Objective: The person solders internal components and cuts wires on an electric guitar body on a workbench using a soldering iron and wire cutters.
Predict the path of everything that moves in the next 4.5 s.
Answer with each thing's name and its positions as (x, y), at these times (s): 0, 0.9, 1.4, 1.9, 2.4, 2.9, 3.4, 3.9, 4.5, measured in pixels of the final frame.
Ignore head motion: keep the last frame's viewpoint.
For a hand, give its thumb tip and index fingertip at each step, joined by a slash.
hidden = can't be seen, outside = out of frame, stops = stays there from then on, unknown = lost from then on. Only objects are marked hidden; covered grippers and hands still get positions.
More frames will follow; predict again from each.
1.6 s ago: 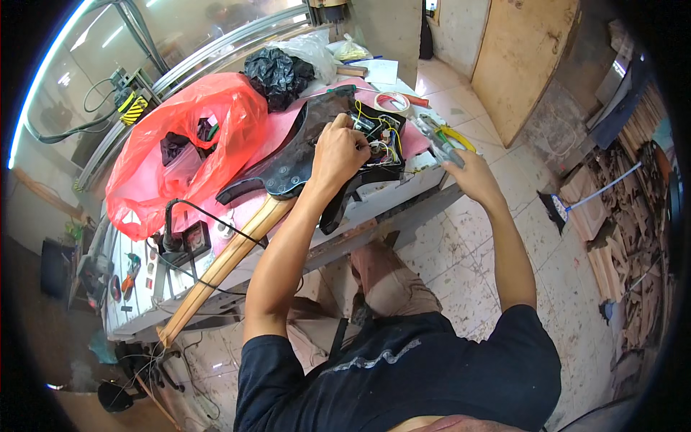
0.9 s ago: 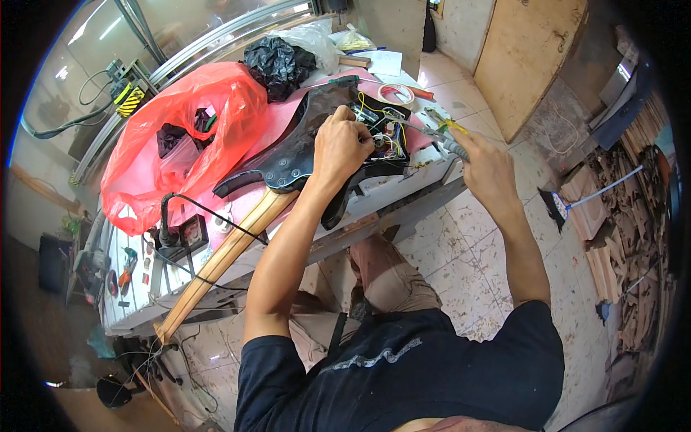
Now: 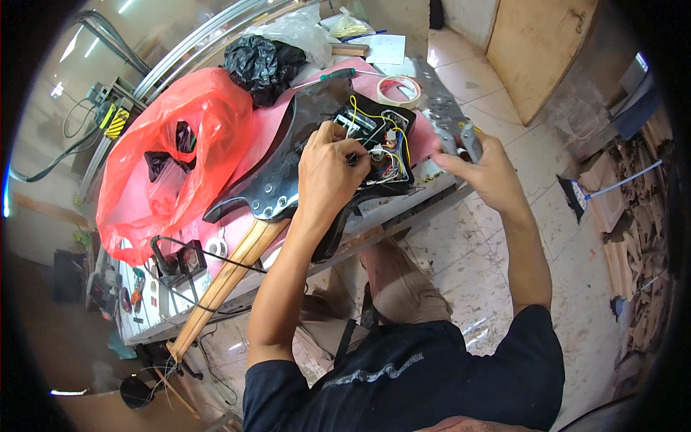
grey metal wire stripper: (450, 122) (375, 107) (435, 154) (436, 154) (434, 152) (441, 156) (445, 158) (456, 155) (452, 162)
right hand: (439, 155)/(440, 145) (390, 135)/(394, 110) (476, 163)/(456, 135) (475, 162)/(459, 132) (471, 156)/(457, 130) (477, 170)/(467, 143) (467, 177)/(471, 177) (465, 198)/(452, 165) (466, 195)/(447, 154)

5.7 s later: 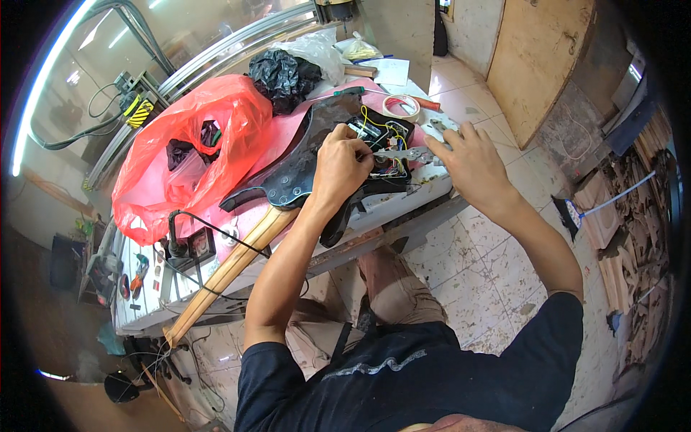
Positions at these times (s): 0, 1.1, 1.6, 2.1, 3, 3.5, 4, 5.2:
grey metal wire stripper: (423, 156) (411, 152) stops
right hand: (454, 159)/(431, 135) (439, 150)/(418, 124) (435, 151)/(419, 125) (433, 153)/(420, 128) (429, 154)/(421, 131) (432, 153)/(427, 133) (430, 152)/(425, 135) (430, 152)/(430, 142)

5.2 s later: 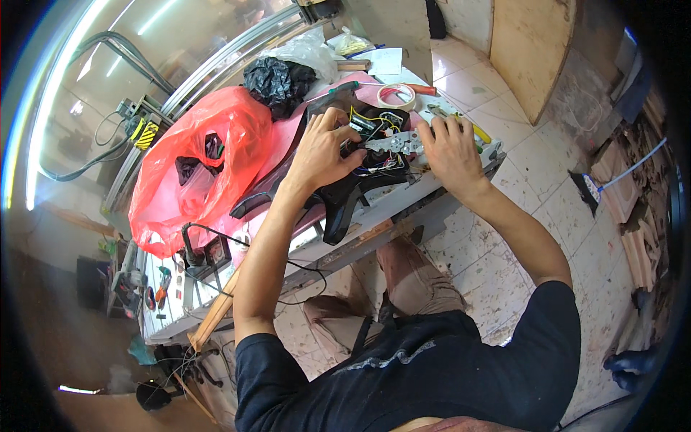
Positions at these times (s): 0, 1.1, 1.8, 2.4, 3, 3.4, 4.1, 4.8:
grey metal wire stripper: (410, 144) (412, 140) (456, 67) (421, 137) (412, 138) (412, 138) (418, 140) (424, 138)
right hand: (429, 139)/(427, 128) (437, 141)/(424, 122) (470, 83)/(471, 65) (446, 136)/(436, 114) (436, 136)/(429, 122) (437, 137)/(428, 122) (443, 140)/(435, 124) (450, 142)/(443, 131)

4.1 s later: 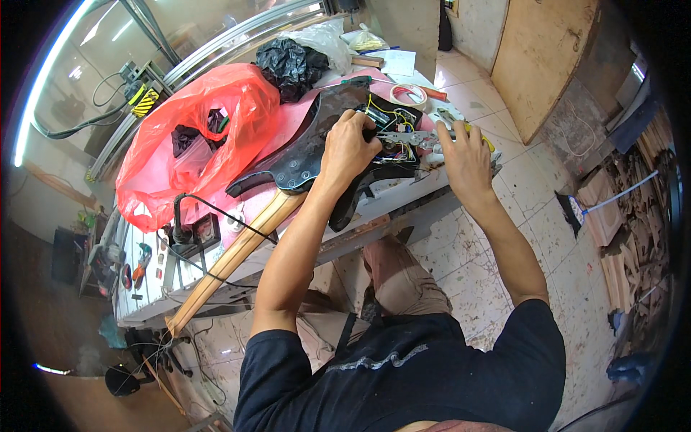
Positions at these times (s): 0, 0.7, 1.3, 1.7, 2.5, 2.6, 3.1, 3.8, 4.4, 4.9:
grey metal wire stripper: (426, 140) (433, 139) (431, 140) (430, 140) (421, 138) (421, 138) (420, 138) (421, 140) (477, 74) (465, 134)
right hand: (451, 143)/(445, 127) (457, 146)/(452, 134) (456, 146)/(453, 135) (454, 144)/(450, 129) (445, 143)/(441, 128) (445, 143)/(441, 128) (445, 142)/(440, 127) (444, 141)/(443, 132) (483, 94)/(491, 77) (476, 140)/(479, 132)

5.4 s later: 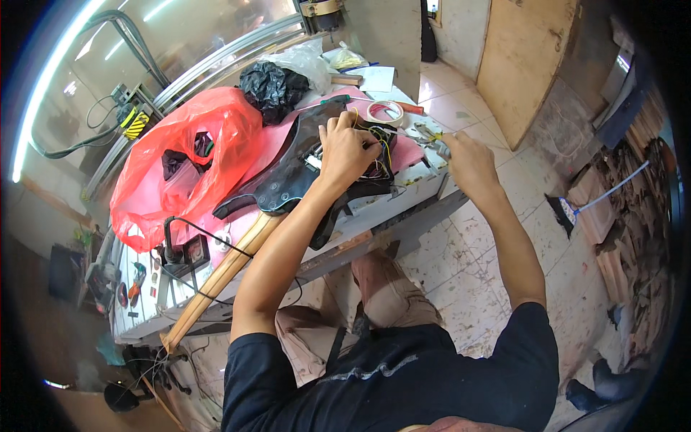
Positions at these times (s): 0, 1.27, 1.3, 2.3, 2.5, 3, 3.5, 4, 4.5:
grey metal wire stripper: (434, 146) (414, 152) (414, 152) (456, 112) (468, 87) (429, 153) stops
left hand: (378, 150)/(373, 144) (377, 149)/(376, 144) (377, 148)/(376, 144) (372, 140)/(370, 139) (367, 142)/(364, 139) (273, 135)/(279, 121) (258, 328)/(272, 311) (333, 385)/(335, 387) (313, 384)/(317, 382)
right hand: (450, 153)/(448, 143) (423, 166)/(437, 164) (423, 166)/(438, 163) (462, 121)/(473, 118) (471, 103)/(492, 100) (429, 151)/(440, 146) (419, 140)/(424, 136) (239, 277)/(239, 270) (163, 212)/(168, 219)

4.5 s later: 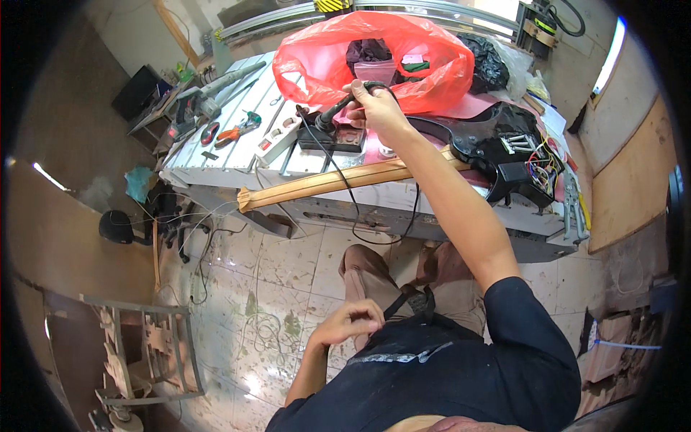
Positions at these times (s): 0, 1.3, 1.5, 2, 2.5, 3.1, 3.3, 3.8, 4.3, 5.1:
black soldering iron: (337, 108) (561, 183) (580, 195) (594, 204) (594, 202) (582, 199) (582, 198) (579, 195) stops
white solder spool: (387, 148) (495, 188) (530, 217) (537, 223) (519, 160) (533, 131) stops
left hand: (376, 327)/(375, 328) (494, 204)/(503, 173) (526, 229)/(542, 206) (539, 226)/(552, 217) (533, 172)/(530, 168) (538, 143)/(542, 139) stops
right hand: (351, 82)/(342, 92) (530, 199)/(555, 184) (546, 216)/(574, 209) (569, 220)/(587, 222) (596, 221)/(597, 212) (598, 217)/(589, 206) (598, 215)/(588, 205) (597, 212)/(587, 203) stops

